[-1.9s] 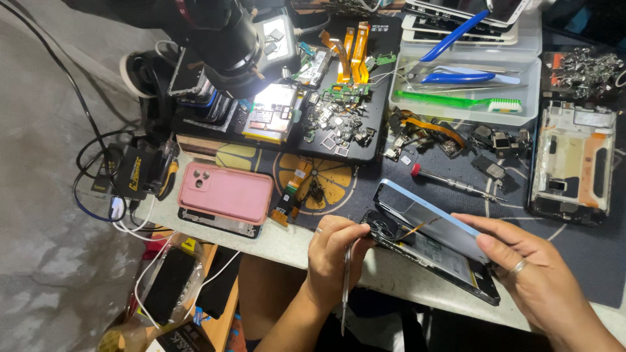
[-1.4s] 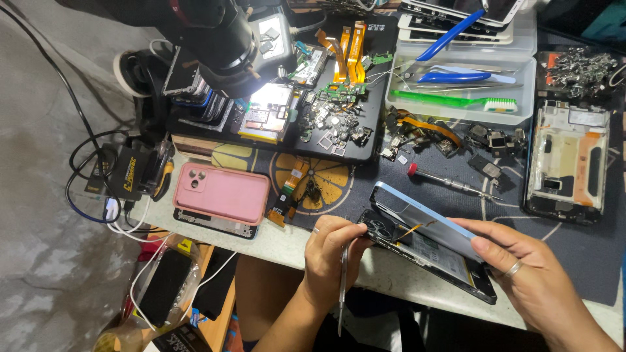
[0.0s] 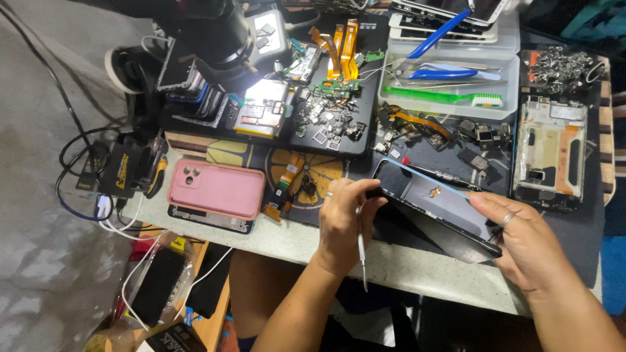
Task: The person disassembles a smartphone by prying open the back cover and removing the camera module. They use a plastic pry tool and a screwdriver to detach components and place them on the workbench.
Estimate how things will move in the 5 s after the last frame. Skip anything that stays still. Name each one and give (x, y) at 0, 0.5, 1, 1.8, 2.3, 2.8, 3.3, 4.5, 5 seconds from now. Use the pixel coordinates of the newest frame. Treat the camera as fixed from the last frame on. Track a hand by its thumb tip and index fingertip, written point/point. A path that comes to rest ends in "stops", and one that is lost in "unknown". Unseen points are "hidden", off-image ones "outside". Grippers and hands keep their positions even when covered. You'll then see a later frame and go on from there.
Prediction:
light blue phone back cover: (436, 195) (438, 193) (418, 244) (406, 256) (428, 234) (400, 237) (465, 223) (409, 224) (405, 197)
black smartphone body with exposed battery: (436, 227) (440, 230) (413, 260) (394, 275) (404, 282) (413, 289) (466, 258) (407, 256) (395, 235)
thin silver pry tool: (361, 246) (372, 240) (336, 295) (333, 306) (360, 287) (336, 245) (382, 268) (341, 259) (291, 223)
left hand: (381, 195)/(375, 180) (396, 192)/(385, 178) (369, 239)/(359, 230) (368, 248)/(362, 241) (406, 253)/(392, 245) (383, 242)/(360, 236) (415, 251)/(391, 229) (356, 249)/(344, 229) (322, 183)/(333, 194)
right hand: (478, 198)/(458, 198) (482, 198)/(463, 198) (441, 274)/(426, 241) (400, 298)/(414, 262) (414, 273)/(437, 209) (431, 255)/(460, 192) (467, 240)/(479, 215) (465, 259)/(456, 224) (470, 221)/(460, 205)

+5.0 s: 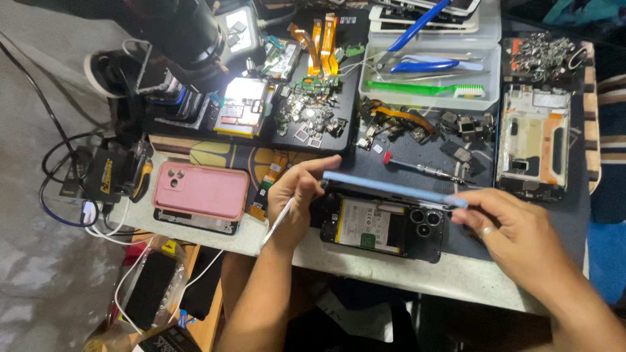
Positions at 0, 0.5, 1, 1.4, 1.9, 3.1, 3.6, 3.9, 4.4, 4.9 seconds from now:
light blue phone back cover: (393, 191) (395, 179) stops
thin silver pry tool: (280, 220) (235, 250) (248, 245) (275, 255) (372, 265) (375, 265) (359, 261) (322, 250) (338, 219) (413, 92)
left hand: (309, 179)/(323, 190) (245, 204)/(276, 200) (270, 202)/(269, 196) (301, 196)/(294, 196) (365, 222)/(384, 208) (364, 221)/(384, 204) (342, 209)/(356, 194) (313, 195)/(310, 180) (341, 181)/(320, 165) (407, 94)/(400, 85)
right hand: (462, 213)/(452, 198) (456, 201)/(461, 183) (459, 201)/(469, 180) (458, 201)/(470, 173) (458, 200)/(473, 172) (461, 203)/(474, 171) (499, 224)/(516, 196) (517, 261)/(526, 243) (537, 254)/(540, 245) (474, 195)/(482, 181)

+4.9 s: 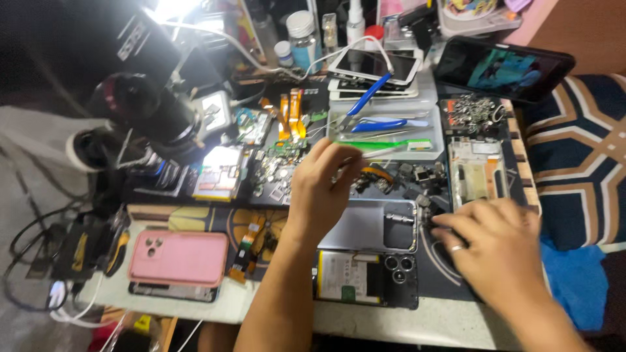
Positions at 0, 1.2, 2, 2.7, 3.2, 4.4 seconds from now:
thin silver pry tool: (370, 156) (395, 176) (404, 197) hidden hidden hidden
red-capped precision screwdriver: (397, 218) (521, 162) (581, 142) (480, 160) (421, 189) (289, 268)
left hand: (365, 159)/(359, 152) (372, 178)/(372, 174) (370, 198)/(387, 190) (355, 141)/(373, 128) (390, 186)/(390, 160) (278, 252)/(264, 229)
right hand: (436, 236)/(440, 224) (558, 197)/(564, 198) (613, 200)/outside (521, 197)/(530, 195) (458, 218)/(466, 212) (411, 227)/(412, 210)

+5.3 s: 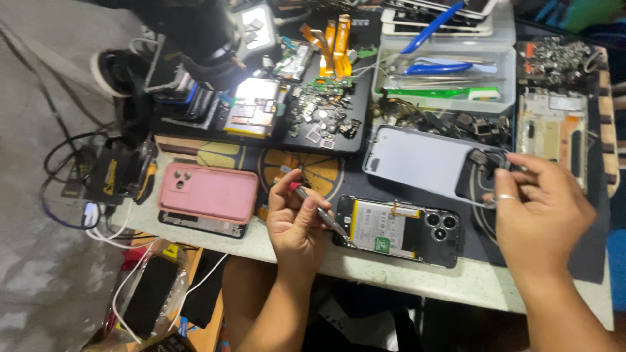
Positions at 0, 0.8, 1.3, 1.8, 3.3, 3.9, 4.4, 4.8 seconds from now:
black smartphone body with exposed battery: (396, 230) (398, 231) (410, 234) (410, 237) (414, 235) stops
red-capped precision screwdriver: (324, 214) (353, 212) (415, 212) (422, 215) hidden hidden hidden (427, 217)
left hand: (311, 198)/(297, 173) (358, 216)/(332, 188) (432, 204)/(439, 186) (437, 206)/(447, 188) (442, 206)/(463, 183) (438, 209)/(471, 192) (453, 212)/(470, 190) (443, 205)/(468, 187)
right hand: (502, 173)/(509, 161) (443, 274)/(450, 211) (443, 276)/(448, 211) (444, 275)/(450, 209) (440, 271)/(450, 209) (445, 271)/(450, 208) (444, 272)/(449, 210) (444, 268)/(452, 205)

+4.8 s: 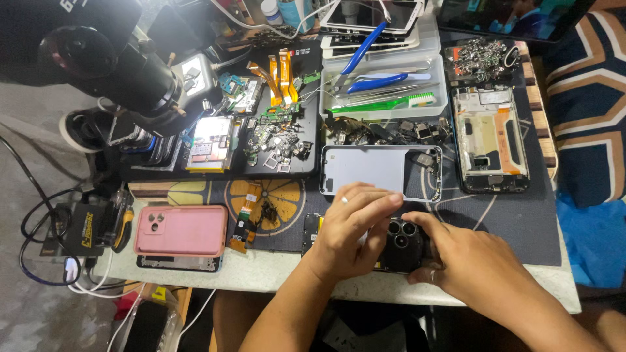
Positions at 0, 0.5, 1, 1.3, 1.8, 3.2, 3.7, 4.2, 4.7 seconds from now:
red-capped precision screwdriver: (366, 233) (370, 225) (367, 227) (367, 227) (366, 227) (367, 208) (368, 209) (365, 206) (343, 193)
left hand: (385, 218)/(392, 200) (392, 221)/(392, 201) (391, 216)/(393, 195) (392, 221)/(392, 197) (388, 217)/(389, 194) (372, 208)/(342, 178) (375, 213)/(344, 177) (371, 212)/(338, 178) (346, 202)/(309, 170)
right hand: (410, 277)/(409, 213) (413, 278)/(412, 217) (411, 280)/(410, 216) (412, 280)/(409, 215) (411, 280)/(409, 216) (403, 233)/(408, 224) (408, 238)/(403, 227) (406, 235)/(404, 225) (387, 212)/(389, 202)

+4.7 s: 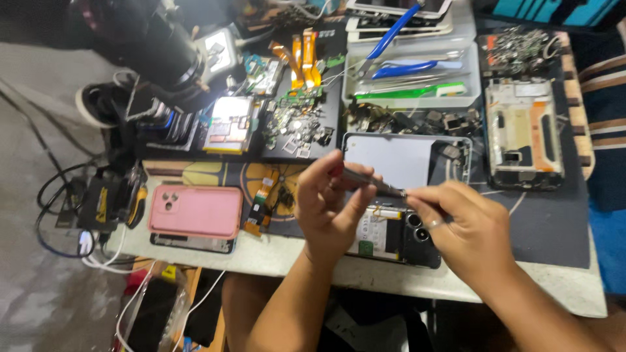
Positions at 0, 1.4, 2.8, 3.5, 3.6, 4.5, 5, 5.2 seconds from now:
black smartphone body with exposed battery: (381, 235) (381, 235) (365, 235) stops
red-capped precision screwdriver: (369, 181) (416, 188) hidden hidden hidden hidden (432, 226) (432, 229)
left hand: (370, 191)/(335, 155) (421, 196)/(401, 157) (443, 214)/(460, 192) (453, 221)/(473, 203) (449, 221)/(474, 204) (463, 220)/(470, 195) (452, 218)/(472, 196) (449, 219)/(468, 198)
right hand: (411, 204)/(414, 193) (445, 208)/(435, 192) (430, 241)/(439, 216) (433, 243)/(444, 223) (433, 244)/(446, 224) (439, 243)/(442, 218) stops

